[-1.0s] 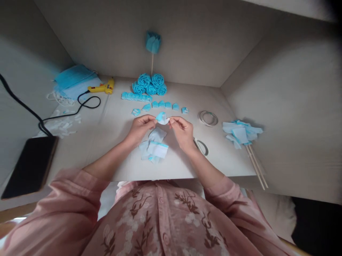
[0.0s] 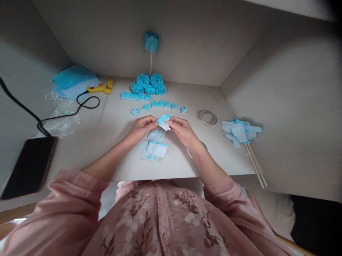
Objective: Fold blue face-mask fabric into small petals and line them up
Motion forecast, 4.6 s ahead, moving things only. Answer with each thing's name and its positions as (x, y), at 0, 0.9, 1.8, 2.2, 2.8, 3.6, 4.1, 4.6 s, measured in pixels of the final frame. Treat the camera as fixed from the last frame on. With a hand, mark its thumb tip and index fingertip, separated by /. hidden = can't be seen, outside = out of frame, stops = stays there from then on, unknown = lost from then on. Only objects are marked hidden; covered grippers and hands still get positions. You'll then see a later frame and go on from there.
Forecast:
blue-and-white mask fabric petal piece: (164, 122) (164, 123) (163, 126) (164, 126) (159, 125) (161, 124) (158, 128) (163, 124)
right hand: (167, 122)/(167, 126) (165, 122)/(170, 130) (163, 127)/(169, 131) (162, 128)/(169, 132) (165, 124)/(165, 127) (162, 127)/(164, 125) (163, 127)/(161, 128) (173, 118)/(170, 113)

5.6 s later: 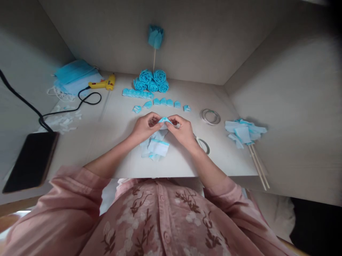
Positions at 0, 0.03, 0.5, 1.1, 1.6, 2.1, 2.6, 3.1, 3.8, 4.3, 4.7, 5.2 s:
blue-and-white mask fabric petal piece: (165, 122) (164, 122) (166, 123) (165, 126) (163, 128) (161, 131) (160, 120) (162, 118) (163, 117) (161, 117) (156, 113) (158, 111)
left hand: (162, 123)/(160, 121) (161, 123)/(160, 121) (159, 118)/(159, 121) (162, 122)/(160, 127) (163, 122)/(164, 125) (162, 127)/(163, 129) (156, 115)/(156, 117) (159, 117)/(156, 118) (158, 115)/(157, 113) (160, 119)/(157, 110) (158, 118)/(155, 106) (156, 114)/(152, 103)
right hand: (167, 123)/(166, 123) (167, 123)/(167, 123) (173, 118)/(173, 123) (176, 114)/(171, 124) (169, 122)/(169, 124) (165, 126)/(165, 128) (174, 123)/(172, 109) (159, 130)/(158, 129) (165, 128)/(164, 129) (164, 127)/(163, 127) (163, 120)/(164, 121) (164, 115)/(163, 108)

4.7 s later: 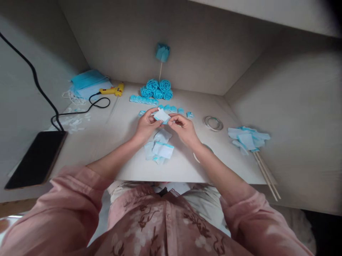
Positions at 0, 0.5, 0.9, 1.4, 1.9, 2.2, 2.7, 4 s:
blue-and-white mask fabric petal piece: (162, 116) (164, 115) (168, 113) (170, 119) (171, 120) (170, 127) (165, 128) (168, 126)
left hand: (164, 121)/(160, 110) (162, 117)/(158, 107) (169, 122)/(168, 125) (168, 124)/(165, 128) (169, 123)/(168, 126) (169, 125)/(167, 129) (169, 123)/(167, 127) (167, 121)/(166, 124)
right hand: (168, 123)/(169, 124) (170, 118)/(169, 112) (173, 118)/(174, 108) (169, 123)/(170, 110) (171, 121)/(172, 108) (174, 120)/(172, 119) (172, 125)/(168, 125) (169, 125)/(171, 129)

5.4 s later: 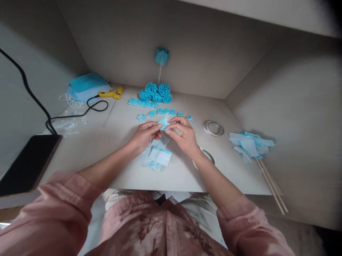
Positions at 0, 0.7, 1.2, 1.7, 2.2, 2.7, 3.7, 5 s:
blue-and-white mask fabric petal piece: (165, 123) (167, 126) (167, 127) (167, 131) (166, 132) (165, 131) (165, 131) (168, 128)
left hand: (165, 125)/(162, 129) (167, 130)/(164, 132) (169, 132)/(165, 133) (167, 135)/(163, 136) (168, 136)/(164, 136) (167, 133)/(164, 134) (169, 133)/(165, 134) (168, 133)/(161, 135)
right hand: (167, 131)/(166, 130) (168, 129)/(168, 130) (168, 129)/(170, 131) (169, 129)/(168, 125) (169, 129)/(167, 129) (171, 129)/(164, 127) (172, 129)/(162, 128) (169, 130)/(166, 117)

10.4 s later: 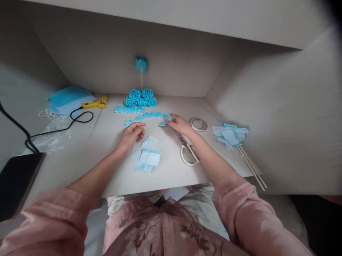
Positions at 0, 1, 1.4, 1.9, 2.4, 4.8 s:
white mask fabric rectangle with blue edge: (152, 158) (152, 158) (152, 159) (157, 138) (156, 133) (163, 126)
left hand: (144, 127)/(145, 125) (146, 128)/(148, 129) (151, 128)/(154, 132) (146, 123)/(159, 128) (153, 132)/(152, 134) unknown
right hand: (170, 120)/(172, 112) (163, 139)/(163, 140) (155, 154)/(159, 157) (162, 134)/(162, 135) (161, 126)/(159, 127) (169, 120)/(168, 122)

